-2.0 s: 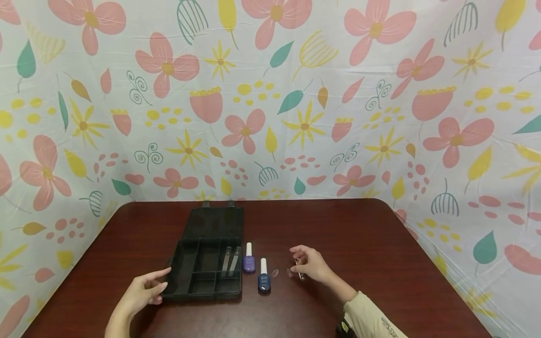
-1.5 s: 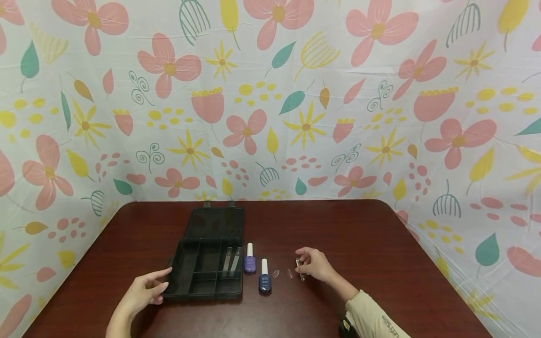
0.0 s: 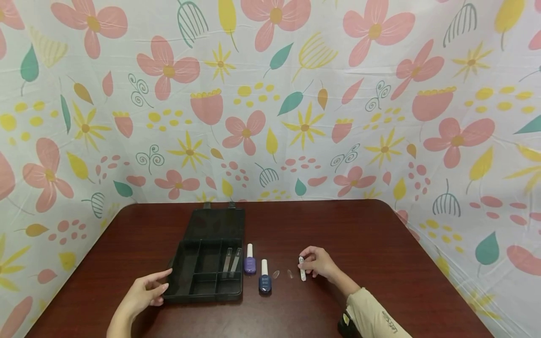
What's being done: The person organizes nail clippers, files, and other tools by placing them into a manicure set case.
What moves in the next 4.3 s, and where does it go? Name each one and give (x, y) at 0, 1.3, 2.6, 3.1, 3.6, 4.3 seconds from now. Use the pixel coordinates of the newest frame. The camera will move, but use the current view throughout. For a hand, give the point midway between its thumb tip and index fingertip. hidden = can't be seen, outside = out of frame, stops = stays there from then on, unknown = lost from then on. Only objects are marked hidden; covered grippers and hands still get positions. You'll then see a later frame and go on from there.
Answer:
silver nail clipper: (302, 269) (288, 258) (271, 251) (258, 248) (245, 249) (229, 249)
right hand: (308, 263) (296, 251) (280, 244) (266, 241) (255, 241) (241, 240)

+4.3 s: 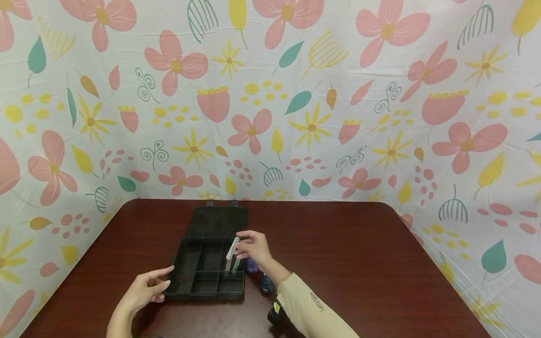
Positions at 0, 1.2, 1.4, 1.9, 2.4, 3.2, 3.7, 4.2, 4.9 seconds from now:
silver nail clipper: (232, 248) (215, 256) (214, 257) (213, 259) (210, 266) stops
right hand: (245, 240) (227, 246) (226, 250) (224, 248) (221, 250) (234, 241) (245, 238) (257, 241) (271, 245)

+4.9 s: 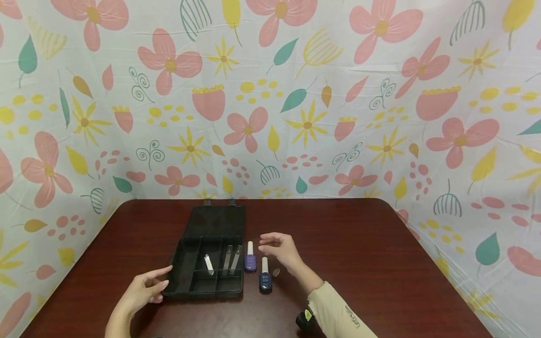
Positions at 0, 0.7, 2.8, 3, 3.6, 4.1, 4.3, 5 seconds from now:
clear artificial nail tip: (290, 272) (290, 272) (290, 272) (290, 272) (291, 272) (290, 272) (290, 270) (281, 265)
right hand: (269, 243) (285, 252) (297, 271) (296, 272) (297, 273) (296, 273) (298, 271) (291, 262)

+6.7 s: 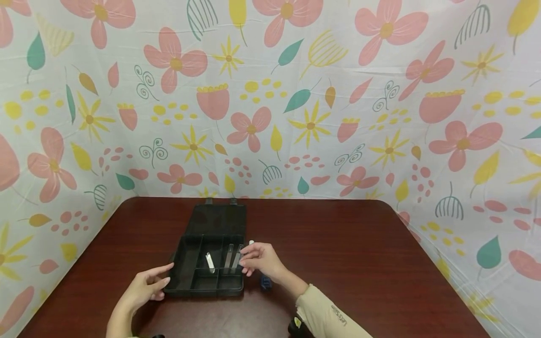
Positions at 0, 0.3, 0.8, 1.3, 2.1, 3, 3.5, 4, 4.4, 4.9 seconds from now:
clear artificial nail tip: (241, 260) (228, 265) (215, 271) (208, 275) hidden hidden hidden hidden hidden hidden
right hand: (249, 259) (237, 264) (224, 269) (218, 273) (217, 275) (232, 265) (245, 262) (260, 261) (271, 262) (280, 266)

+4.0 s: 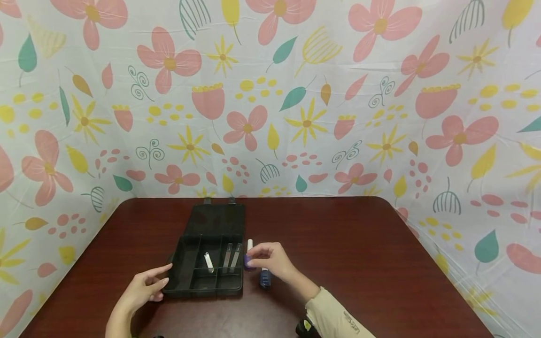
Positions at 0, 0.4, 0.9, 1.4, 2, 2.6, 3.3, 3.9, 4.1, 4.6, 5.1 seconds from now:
clear artificial nail tip: (276, 270) (276, 270) (276, 270) (276, 270) (276, 270) (276, 270) (275, 269) (274, 262) (272, 259) (269, 255) (262, 253)
right hand: (258, 259) (269, 260) (278, 265) (284, 268) (284, 270) (283, 270) (283, 271) (283, 263) (282, 258) (279, 254) (271, 253)

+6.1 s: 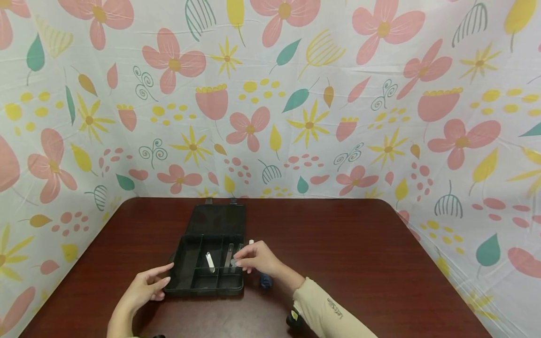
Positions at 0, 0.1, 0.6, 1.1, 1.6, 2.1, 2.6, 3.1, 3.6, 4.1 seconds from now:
clear artificial nail tip: (234, 262) (230, 263) (215, 270) (208, 274) (205, 278) (208, 280) stops
right hand: (245, 261) (242, 262) (227, 269) (219, 272) (215, 277) (216, 276) (220, 270) (231, 265) (243, 265) (260, 264)

